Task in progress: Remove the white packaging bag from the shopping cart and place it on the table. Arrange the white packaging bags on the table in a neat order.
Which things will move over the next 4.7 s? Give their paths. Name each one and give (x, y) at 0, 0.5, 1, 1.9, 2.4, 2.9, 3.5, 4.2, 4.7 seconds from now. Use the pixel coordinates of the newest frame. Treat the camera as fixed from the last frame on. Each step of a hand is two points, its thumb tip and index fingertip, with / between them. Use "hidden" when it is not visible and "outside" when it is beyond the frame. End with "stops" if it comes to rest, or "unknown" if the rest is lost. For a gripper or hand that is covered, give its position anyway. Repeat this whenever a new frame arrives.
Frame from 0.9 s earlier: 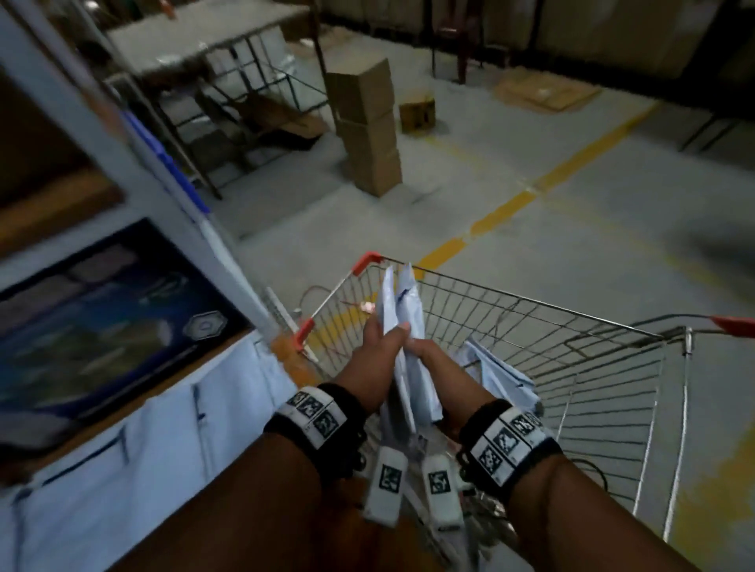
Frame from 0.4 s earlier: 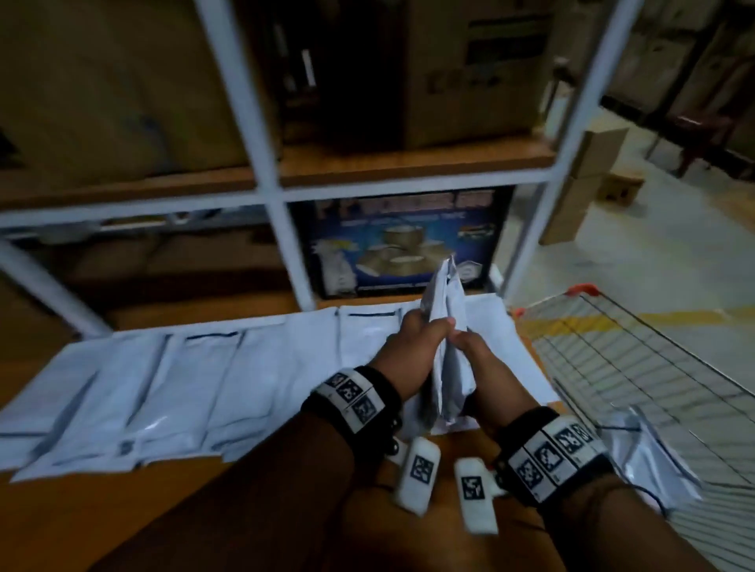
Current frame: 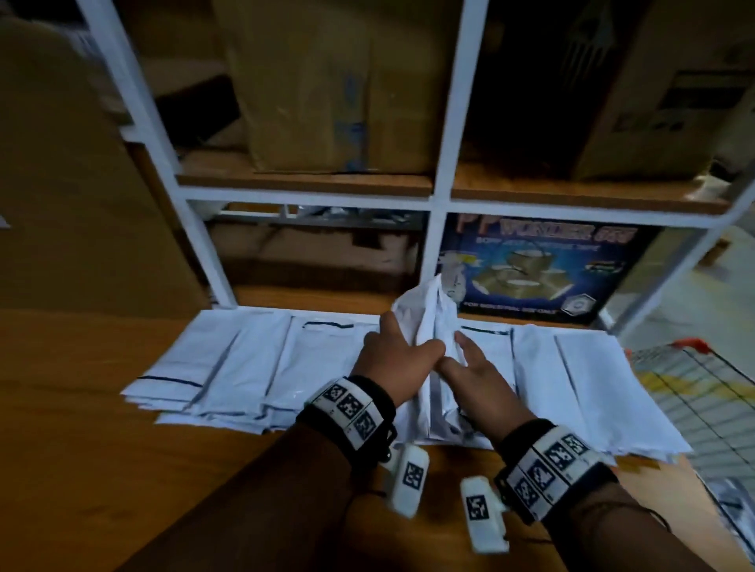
white packaging bag: (415, 330) (319, 335) (319, 358) (316, 365) stops
white packaging bag: (442, 340) (399, 331) (373, 357) (390, 363) stops
white packaging bag with black stripe: (737, 509) (737, 509) (737, 509) (737, 509) (737, 509) (733, 524) (679, 513) (737, 466) (647, 376)
white packaging bag: outside outside outside outside outside outside (729, 543) outside (682, 407)
left hand: (442, 342)/(404, 319) (343, 346)/(301, 318) (328, 366)/(307, 354) (622, 399)/(580, 390) outside (746, 537)/(725, 528) (713, 540)/(689, 529) outside outside/(729, 354)
right hand: (434, 348)/(448, 322) (367, 348)/(405, 335) (339, 368)/(373, 355) (634, 385)/(647, 384) outside outside (716, 524)/(713, 526) outside (739, 381)/(733, 356)

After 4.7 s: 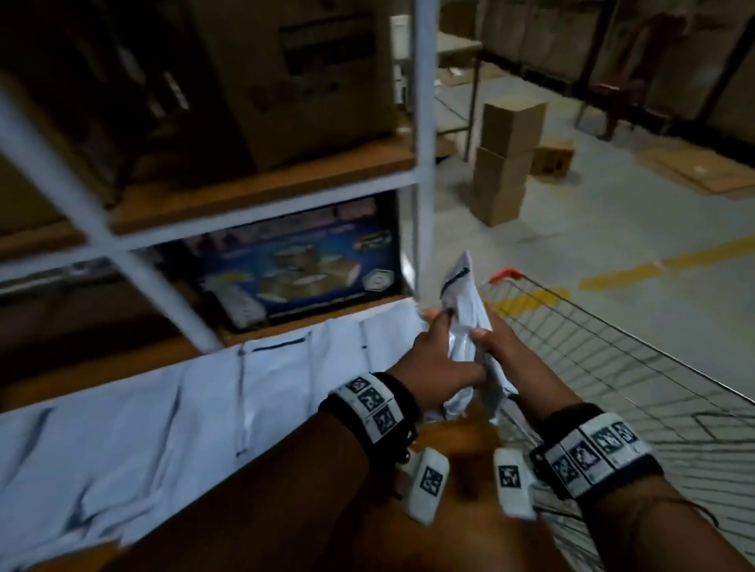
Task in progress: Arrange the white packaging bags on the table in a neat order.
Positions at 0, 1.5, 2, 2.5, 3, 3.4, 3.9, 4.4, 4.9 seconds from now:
white packaging bag with black stripe: (462, 324) (267, 389) (234, 381) stops
white packaging bag: (486, 348) (321, 374) (296, 360) stops
small white packaging bag: hidden (566, 435) (566, 435) (566, 435) (568, 417) (546, 422) (561, 371) (528, 339) (393, 346)
left hand: (491, 375)/(461, 305) (230, 460)/(226, 401) (399, 416)/(394, 388) (601, 404)/(580, 386) (592, 410)/(573, 403) (571, 402)/(555, 400) (575, 379)/(560, 388) (530, 371)/(535, 356) (375, 378)/(365, 364)
right hand: (469, 331)/(457, 309) (229, 444)/(248, 393) (419, 379)/(439, 353) (608, 407)/(621, 400) (578, 446)/(589, 432) (559, 448)/(566, 415) (561, 381)/(574, 374) (563, 357)/(566, 317) (409, 351)/(408, 323)

